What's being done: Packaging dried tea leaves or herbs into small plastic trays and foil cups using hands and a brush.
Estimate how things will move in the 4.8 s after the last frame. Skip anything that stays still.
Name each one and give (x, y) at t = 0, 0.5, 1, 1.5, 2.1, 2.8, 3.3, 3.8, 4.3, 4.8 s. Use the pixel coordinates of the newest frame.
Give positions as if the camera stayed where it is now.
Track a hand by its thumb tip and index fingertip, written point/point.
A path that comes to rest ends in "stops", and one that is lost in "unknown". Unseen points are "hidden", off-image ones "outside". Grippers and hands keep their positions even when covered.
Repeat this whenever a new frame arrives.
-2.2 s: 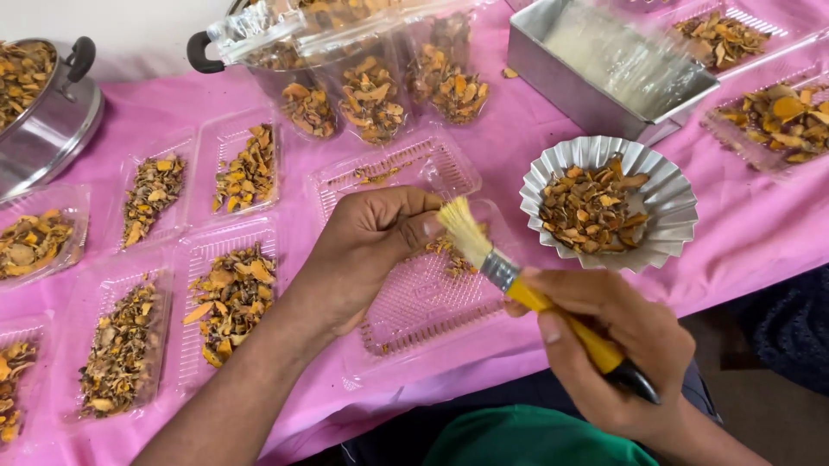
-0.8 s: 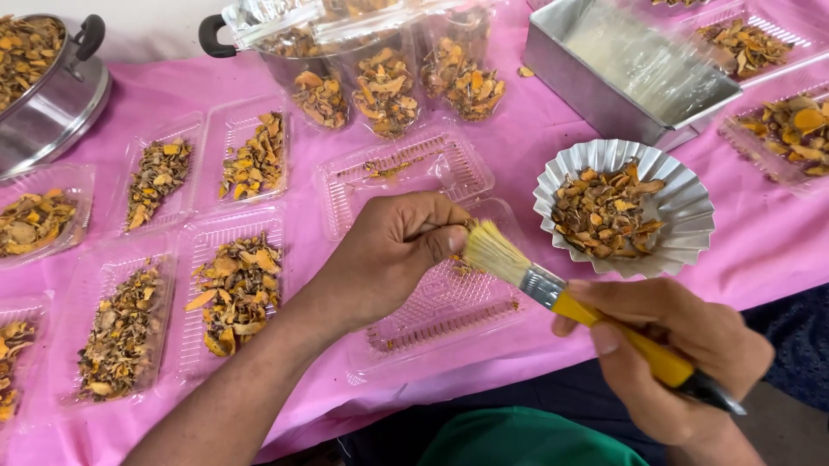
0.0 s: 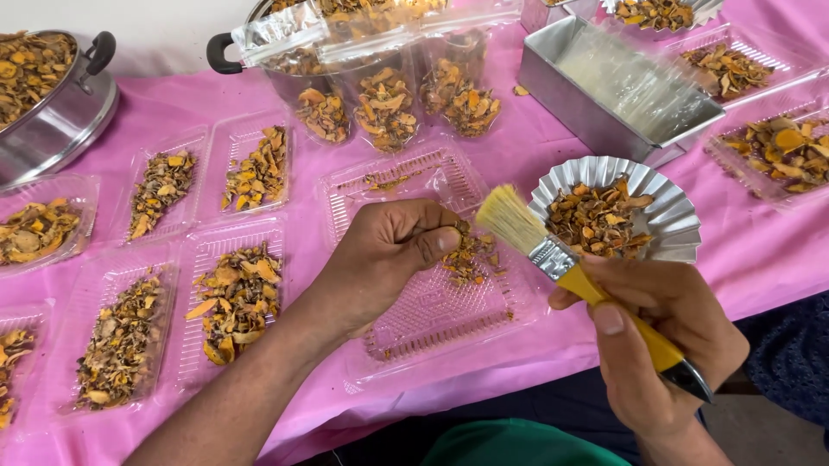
yellow-handled paintbrush: (586, 287) (550, 321) (537, 330) (534, 321) (543, 301) (540, 297) (543, 296) (544, 296) (543, 295) (546, 303)
pinch of dried orange herb pieces: (462, 230) (457, 226) (488, 207) hidden hidden hidden hidden hidden hidden hidden
left hand: (459, 231)/(464, 247) (457, 236)/(470, 236) (491, 211)/(499, 209) (598, 143)/(621, 135) (404, 225)/(445, 214) (432, 226)/(415, 242) (417, 237)/(410, 242) (408, 227)/(443, 232) (419, 235)/(434, 245) (510, 164)/(518, 184)
right hand: (604, 301)/(605, 270) (560, 329)/(547, 298) (543, 342)/(531, 311) (540, 333)/(533, 302) (545, 316)/(544, 286) (535, 309)/(537, 282) (539, 310)/(538, 283) (540, 307)/(537, 282) (542, 306)/(536, 280) (544, 312)/(545, 283)

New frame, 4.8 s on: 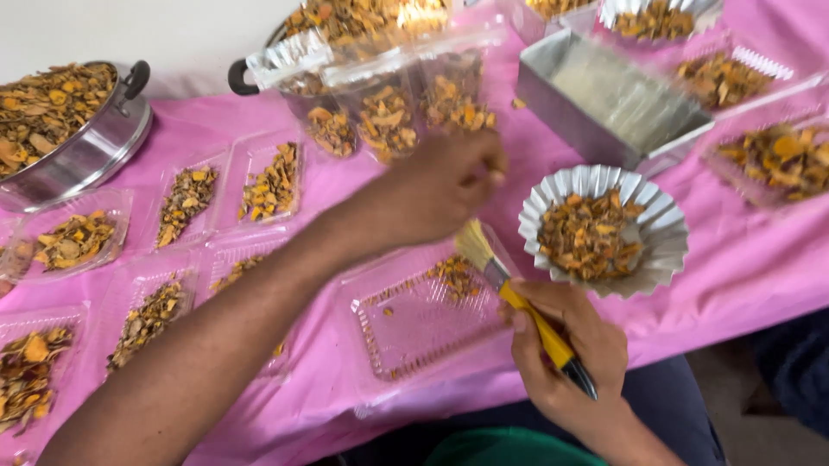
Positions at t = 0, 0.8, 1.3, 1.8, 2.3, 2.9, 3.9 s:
yellow-handled paintbrush: (523, 308) (516, 311) (517, 305) (545, 261) (486, 234) (482, 236) (486, 243)
small dried orange herb piece: hidden hidden hidden (474, 227) (453, 243) stops
left hand: (492, 179)/(501, 196) (346, 214)/(354, 222) (394, 202)/(389, 214) (479, 231)/(459, 248) (448, 247)/(462, 258) (450, 250)/(444, 267) (441, 241)/(450, 256)
right hand: (522, 317)/(523, 289) (517, 322)/(515, 292) (517, 314)/(517, 285) (542, 280)/(525, 250) (452, 261)/(454, 244) (459, 263)/(454, 239) (464, 250)/(458, 251)

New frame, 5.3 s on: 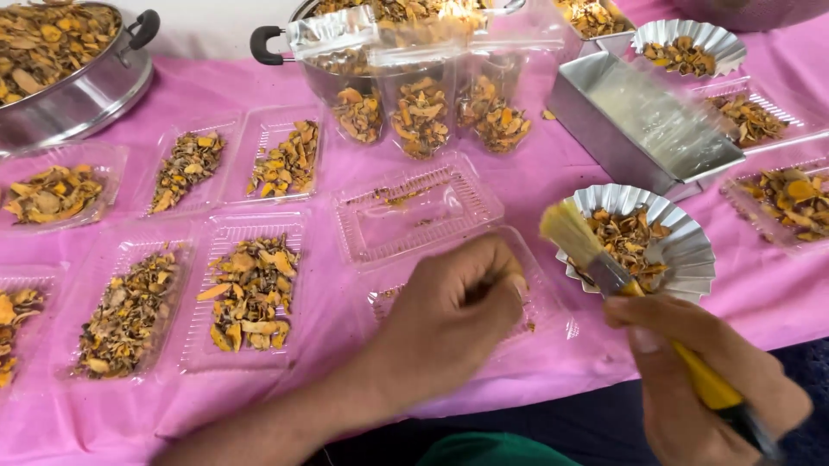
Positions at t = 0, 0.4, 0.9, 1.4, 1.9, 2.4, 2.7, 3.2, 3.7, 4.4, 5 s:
yellow-handled paintbrush: (648, 317) (560, 354) (602, 390) (604, 405) (627, 315) (670, 279) (509, 353) (466, 316) (548, 272) (551, 280) (542, 266)
small dried orange herb piece: hidden (523, 366) (470, 336) (474, 338) hidden hidden hidden hidden hidden hidden hidden
left hand: (514, 291)/(502, 313) (515, 367)/(518, 386) (465, 349)/(455, 379) (471, 348)/(463, 377) (517, 350)/(518, 344) (467, 386)/(445, 377) (461, 390)/(453, 367) (423, 403)/(461, 366) (436, 398)/(455, 384) (445, 389)/(455, 388) (447, 391)/(451, 392)
right hand: (640, 318)/(625, 310) (519, 383)/(522, 353) (604, 414)/(591, 345) (625, 430)/(583, 365) (582, 310)/(574, 307) (625, 275)/(624, 261) (480, 364)/(472, 339) (444, 334)/(429, 307) (519, 275)/(523, 268) (521, 286)/(531, 269) (504, 264)/(508, 281)

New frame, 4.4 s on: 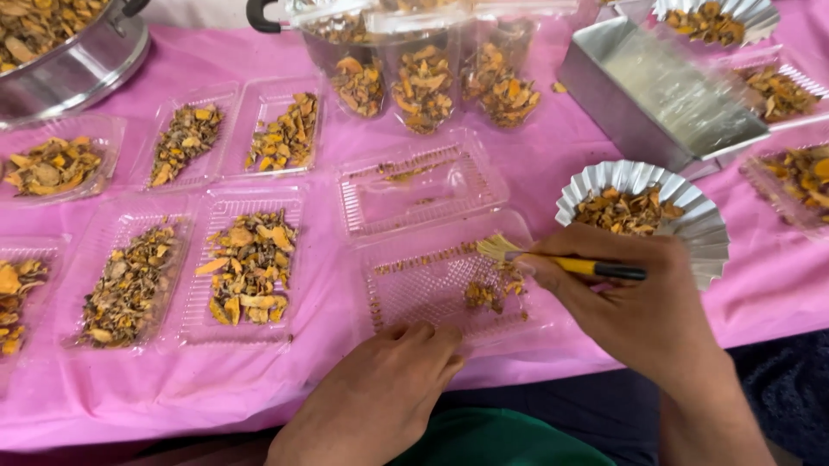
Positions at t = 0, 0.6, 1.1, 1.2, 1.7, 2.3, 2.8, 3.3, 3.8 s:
yellow-handled paintbrush: (557, 261) (548, 247) (508, 259) (535, 247) (597, 295) (593, 290) (617, 282) (570, 250) (565, 251)
left hand: (444, 371)/(454, 369) (447, 373)/(451, 373) (447, 368)/(455, 367) (451, 368)/(456, 363) (463, 349)/(467, 308) (504, 311)/(498, 292) (484, 320)/(467, 299) (528, 320)/(523, 302) (490, 308)/(535, 302)
right hand: (525, 267)/(536, 250) (507, 244)/(512, 262) (475, 269)/(477, 272) (500, 251)/(504, 266) (557, 281)/(569, 276) (605, 302)/(575, 270) (640, 301)/(607, 260) (591, 252)/(551, 241) (575, 257)/(538, 241)

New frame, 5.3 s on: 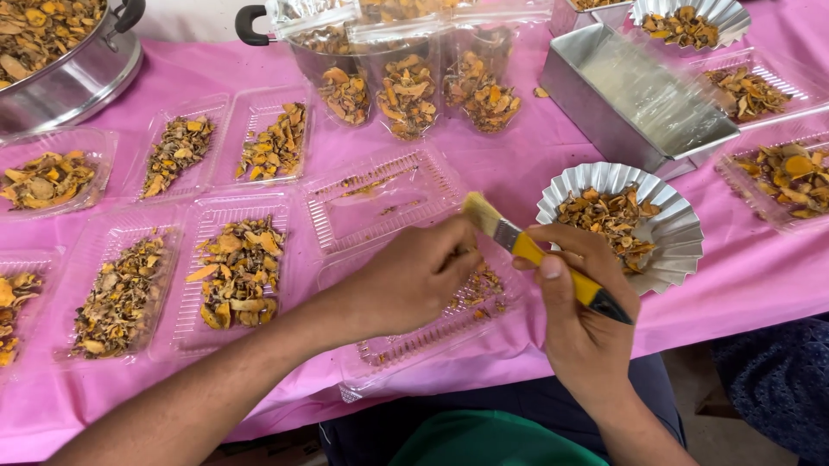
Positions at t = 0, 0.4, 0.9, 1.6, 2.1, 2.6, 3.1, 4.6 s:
yellow-handled paintbrush: (544, 258) (542, 305) (569, 319) (585, 307) (544, 324) (563, 306) (427, 318) (485, 301)
pinch of dried orange herb pieces: hidden (456, 219) (454, 233) (455, 231) (550, 182) hidden hidden hidden
left hand: (478, 257)/(466, 276) (452, 217)/(446, 236) (453, 228)/(453, 239) (452, 229)/(451, 239) (550, 172)/(533, 205) (506, 172)/(521, 182) (342, 275)/(367, 256) (358, 257)/(388, 256)
right hand: (552, 262)/(533, 239) (561, 316)/(537, 284) (590, 330)/(565, 297) (612, 323)/(594, 295) (549, 327)/(533, 301) (576, 313)/(570, 286) (432, 341)/(402, 332) (471, 308)/(449, 314)

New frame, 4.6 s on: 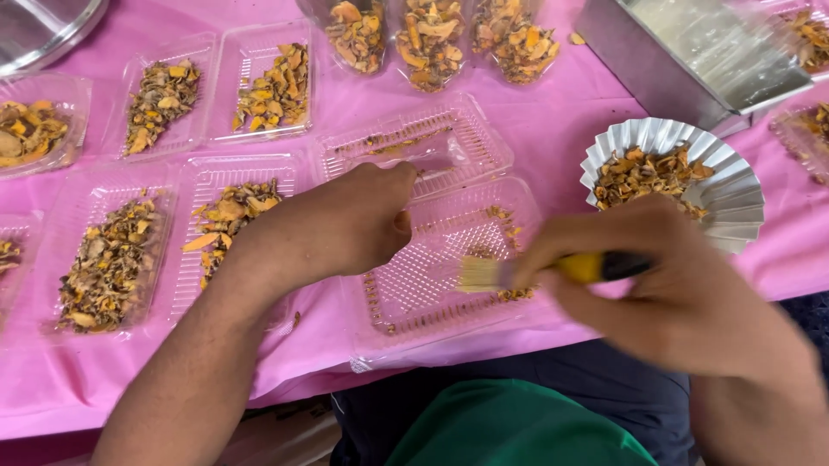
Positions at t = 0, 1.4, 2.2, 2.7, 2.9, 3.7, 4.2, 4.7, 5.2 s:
yellow-handled paintbrush: (554, 271) (616, 285) (605, 213) (581, 208) (577, 209) (575, 212) (574, 212) (571, 213) (567, 212)
open clear plastic clamshell tray: (430, 217) (434, 217) (447, 220) (432, 236) (431, 236) (438, 222) (431, 227) (429, 233) (428, 234)
left hand: (385, 220)/(416, 220) (379, 225)/(421, 202) (475, 295)/(563, 275) (486, 295)/(545, 295) (493, 300)/(544, 289) (516, 288)/(533, 294) (510, 282)/(567, 279) (514, 286)/(540, 282) (503, 280)/(533, 283)
right hand: (537, 278)/(508, 285) (590, 269)/(593, 274) (605, 239)/(578, 218) (599, 220)/(559, 217) (595, 222)/(558, 219) (597, 225)/(561, 221) (594, 226)/(557, 219) (591, 226)/(552, 222) (588, 225)/(549, 220)

